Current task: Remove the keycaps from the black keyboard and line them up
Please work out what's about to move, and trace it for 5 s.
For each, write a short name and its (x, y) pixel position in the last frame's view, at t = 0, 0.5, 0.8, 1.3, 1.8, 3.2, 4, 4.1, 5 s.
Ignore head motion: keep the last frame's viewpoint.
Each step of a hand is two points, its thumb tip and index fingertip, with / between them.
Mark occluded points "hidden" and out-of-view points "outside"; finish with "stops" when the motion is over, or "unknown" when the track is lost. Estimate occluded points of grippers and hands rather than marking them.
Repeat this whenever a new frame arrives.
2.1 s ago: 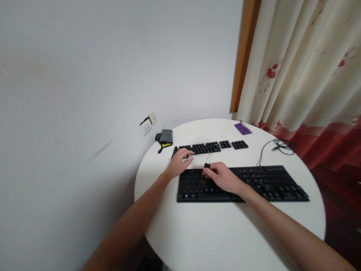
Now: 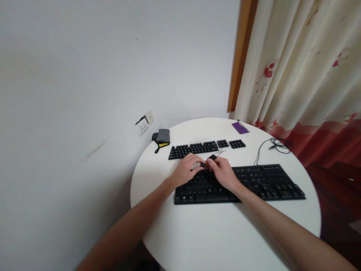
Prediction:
black wire keycap puller: (213, 158) (214, 158) (217, 156) (215, 157) (215, 157) (214, 155) (210, 173) (210, 173) (224, 152)
black keycap: (202, 165) (205, 167) (196, 157) (184, 157) (183, 156) hidden hidden hidden hidden
left hand: (204, 168)/(205, 164) (205, 169)/(208, 166) (197, 160)/(198, 157) (188, 159)/(189, 157) (188, 159)/(188, 150) (191, 158)/(196, 158) (202, 169)/(206, 172) (202, 170)/(206, 172) (215, 163)/(215, 159)
right hand: (208, 159)/(206, 166) (209, 159)/(209, 167) (212, 156)/(209, 164) (210, 158)/(208, 165) (210, 158)/(207, 165) (212, 159)/(213, 164) (210, 181)/(213, 188) (210, 179)/(212, 187) (221, 151)/(218, 157)

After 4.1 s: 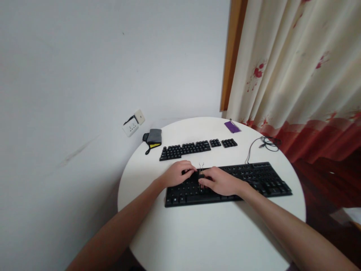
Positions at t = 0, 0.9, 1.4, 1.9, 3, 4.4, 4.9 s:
black wire keycap puller: (201, 175) (215, 152) stops
black keycap: hidden (205, 160) (204, 166) (181, 155) (182, 157) stops
left hand: (193, 171)/(198, 173) (207, 163)/(207, 160) (205, 167)/(208, 165) (188, 156)/(188, 154) (180, 152)/(178, 144) (155, 140)/(158, 144) (177, 150)/(174, 142)
right hand: (201, 181)/(203, 189) (212, 151)/(209, 157) (209, 154)/(208, 162) stops

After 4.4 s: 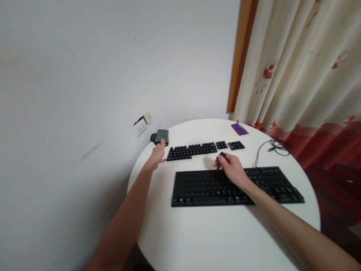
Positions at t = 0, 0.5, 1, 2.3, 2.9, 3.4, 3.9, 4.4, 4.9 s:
black wire keycap puller: (222, 156) (221, 156) (220, 158) hidden (213, 169) (221, 156) (219, 158) (221, 156) (225, 153)
black keycap: hidden hidden hidden hidden (211, 187) (211, 165) (211, 166) (209, 163) (191, 156)
left hand: (163, 140)/(165, 144) (183, 151)/(181, 142) (190, 159)/(189, 146) (206, 174)/(210, 171) (206, 173)/(210, 172) (210, 168)/(211, 161) (210, 169)/(213, 166) (209, 163)/(210, 161) (198, 160)/(196, 158)

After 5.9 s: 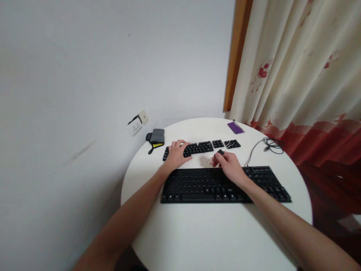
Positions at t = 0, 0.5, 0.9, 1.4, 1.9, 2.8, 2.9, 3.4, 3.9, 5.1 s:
black wire keycap puller: (220, 153) (219, 154) (211, 171) (207, 175) (208, 178) (218, 153) (218, 153) (219, 153) (218, 154) (224, 150)
black keycap: hidden hidden hidden hidden hidden (208, 162) (207, 161) (208, 162) (210, 165) (194, 155)
left hand: (191, 157)/(191, 144) (190, 157)/(190, 144) (200, 165)/(203, 160) (203, 171)/(207, 170) (203, 171)/(207, 169) (204, 161)/(208, 159) (208, 163)/(210, 158) (208, 165)/(213, 162) (211, 168)/(214, 165) (194, 157)/(195, 147)
right hand: (215, 153)/(212, 161) (213, 154)/(212, 162) (209, 174)/(210, 183) (206, 179)/(211, 187) (208, 185)/(218, 190) (214, 153)/(211, 161) (215, 153)/(211, 159) (215, 153)/(210, 159) (214, 154)/(211, 162) (220, 149)/(216, 157)

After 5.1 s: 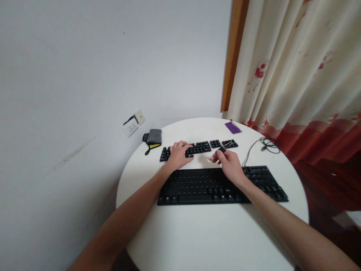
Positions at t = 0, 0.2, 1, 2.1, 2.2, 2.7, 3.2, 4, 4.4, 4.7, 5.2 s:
black wire keycap puller: (222, 151) (221, 151) hidden (218, 152) (218, 152) (217, 153) (213, 175) (210, 178) (209, 171) (216, 155) (215, 155)
black keycap: hidden hidden hidden hidden hidden hidden hidden hidden (209, 189) (207, 165) (208, 164)
left hand: (192, 158)/(193, 148) (193, 158)/(193, 145) (193, 156)/(192, 145) (187, 158)/(188, 144) (187, 158)/(188, 144) (186, 158)/(188, 144) (200, 169)/(205, 163) (202, 170)/(206, 170) (202, 170)/(205, 170) (204, 163)/(208, 160) (207, 167)/(209, 164)

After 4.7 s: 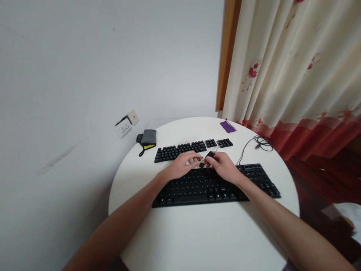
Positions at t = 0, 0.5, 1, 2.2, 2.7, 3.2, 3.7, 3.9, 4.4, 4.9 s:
black wire keycap puller: (210, 155) (209, 155) (209, 155) (214, 151) (213, 165) (211, 178) (210, 173) (209, 166) (211, 156) (213, 154)
black keycap: (201, 165) (203, 164) (204, 166) (188, 154) hidden hidden hidden hidden hidden hidden
black keycap: hidden hidden hidden hidden hidden hidden (210, 189) (206, 182) (202, 165) (206, 167)
left hand: (199, 163)/(203, 160) (202, 167)/(204, 164) (204, 167)/(204, 164) (190, 157)/(190, 148) (196, 162)/(197, 159) (201, 170)/(204, 170) (200, 170)/(203, 171) (200, 168)/(204, 169) (203, 168)/(202, 164) (206, 170)/(208, 167)
right hand: (206, 158)/(205, 163) (206, 157)/(204, 163) (207, 156)/(206, 164) (210, 152)/(207, 160) (210, 170)/(213, 177) (212, 185)/(220, 189) (209, 179)/(210, 185) (205, 170)/(207, 177) (206, 157)/(204, 162) (207, 156)/(209, 162)

